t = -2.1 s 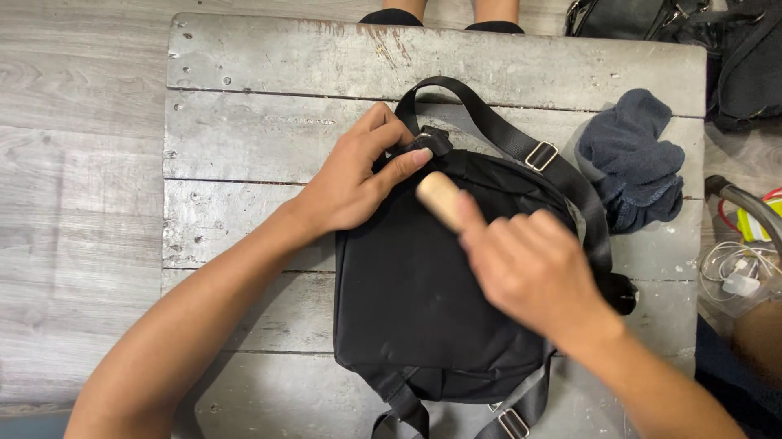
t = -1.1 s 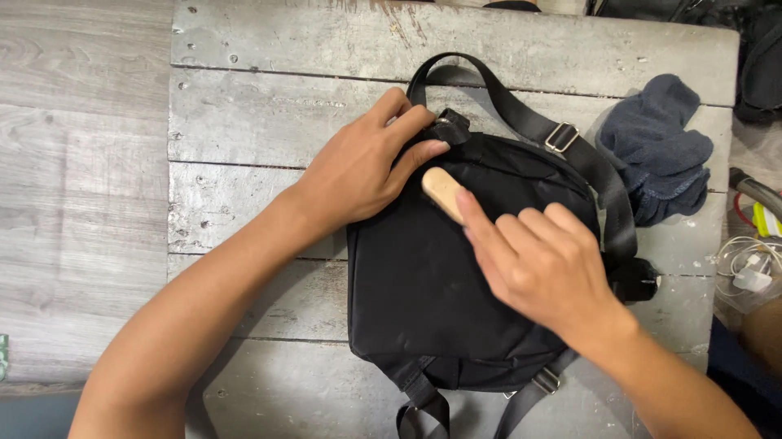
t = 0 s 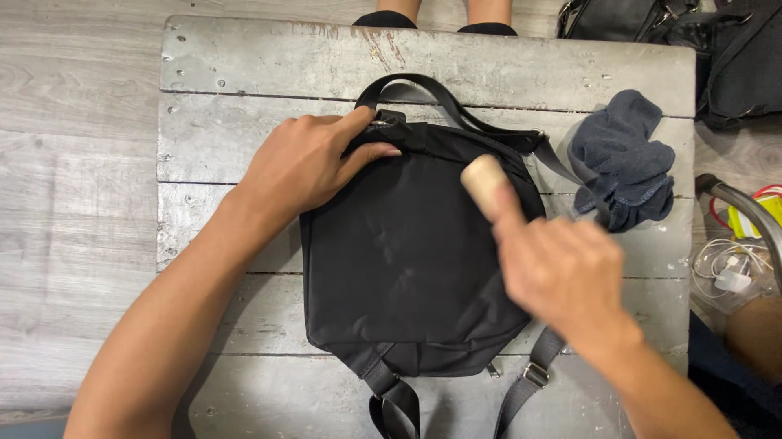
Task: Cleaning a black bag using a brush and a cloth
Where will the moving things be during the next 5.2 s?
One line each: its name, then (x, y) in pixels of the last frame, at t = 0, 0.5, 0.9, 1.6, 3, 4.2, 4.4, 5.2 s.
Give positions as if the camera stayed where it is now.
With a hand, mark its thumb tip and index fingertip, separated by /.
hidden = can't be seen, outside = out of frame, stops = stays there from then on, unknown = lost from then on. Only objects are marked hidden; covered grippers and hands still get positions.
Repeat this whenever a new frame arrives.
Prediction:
black backpack: (415, 244) (421, 240) (420, 242) (423, 237) (435, 250) (432, 253) (433, 246) (420, 247)
wooden-handled brush: (507, 219) (448, 332) (450, 319) (412, 341) (381, 277) (453, 250) (427, 319) (448, 339)
left hand: (393, 148)/(355, 131) (389, 142)/(353, 128) (391, 146)/(353, 131) (391, 138)/(352, 129) (378, 132)/(369, 147) (375, 142)/(375, 140) (378, 140)/(375, 135) (364, 138)/(362, 133)
right hand: (510, 210)/(509, 169) (461, 333)/(426, 305) (468, 313)/(442, 287) (425, 339)/(393, 308) (396, 276)/(353, 261) (456, 245)/(443, 215) (433, 316)/(399, 296) (464, 340)/(430, 321)

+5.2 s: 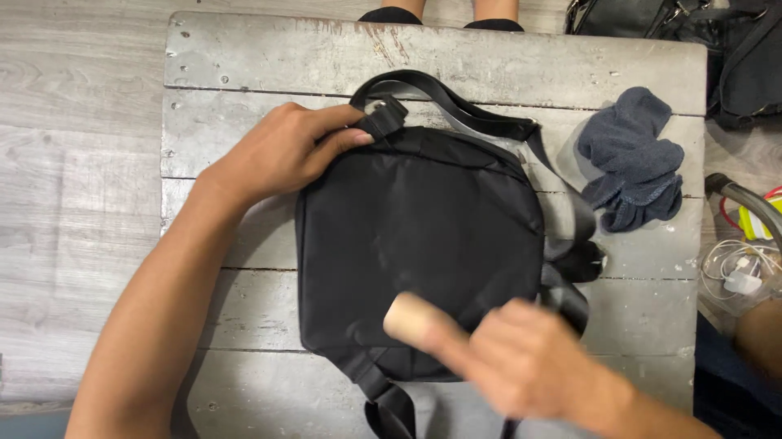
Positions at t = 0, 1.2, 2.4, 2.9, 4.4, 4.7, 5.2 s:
black backpack: (418, 248) (420, 247) (396, 214) (389, 194) (421, 195) stops
wooden-handled brush: (446, 341) (448, 266) (485, 291) (521, 228) (406, 369) (470, 255) (430, 180)
left hand: (361, 137)/(359, 132) (386, 154)/(403, 133) (346, 108)/(355, 89) (312, 105)/(313, 75) (313, 138)/(306, 116) (466, 320)/(486, 225) (432, 188)/(421, 165)
right hand: (462, 342)/(427, 323) (458, 267)/(432, 238) (491, 287)/(475, 260) (525, 230)/(519, 196) (420, 367)/(379, 359) (480, 267)/(476, 244) (603, 175)/(629, 133)

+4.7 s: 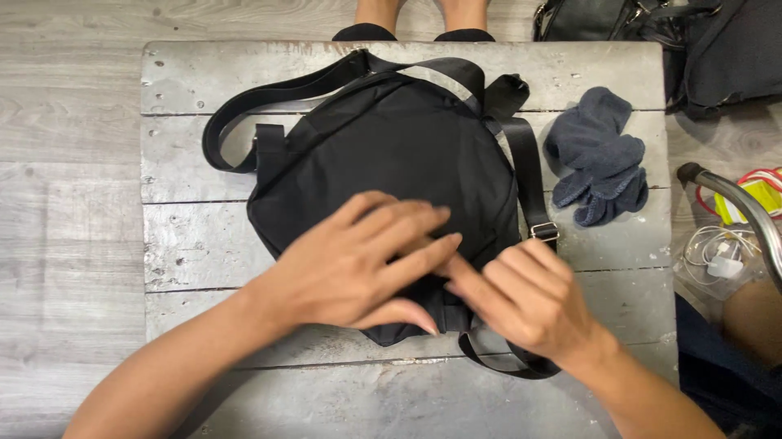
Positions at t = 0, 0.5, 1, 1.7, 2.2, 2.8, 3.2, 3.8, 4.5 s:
black backpack: (389, 198) (389, 198) (396, 207) (388, 199) (407, 203) (410, 211) (411, 204) (413, 208) (408, 220)
wooden-handled brush: (442, 262) (401, 191) (400, 166) (320, 93) (303, 102) (311, 112) (308, 108) (313, 110) (318, 114)
dark blue-gray cloth: (596, 156) (594, 152) (426, 274) (444, 157) (332, 264) (341, 254) (357, 231) (329, 251) (370, 310)
left hand: (438, 327)/(454, 232) (404, 199)/(390, 177) (395, 196)/(401, 150) (314, 119)/(299, 92) (326, 138)/(295, 122) (329, 147)/(301, 133) (329, 142)/(303, 126) (333, 146)/(307, 130) (335, 154)/(308, 134)
right hand: (455, 273)/(449, 251) (573, 176)/(591, 135) (437, 308)/(411, 291) (458, 196)/(432, 167) (358, 301)/(332, 291) (373, 259)/(335, 258) (394, 256)/(360, 245) (353, 257)/(332, 257) (402, 341)/(387, 333)

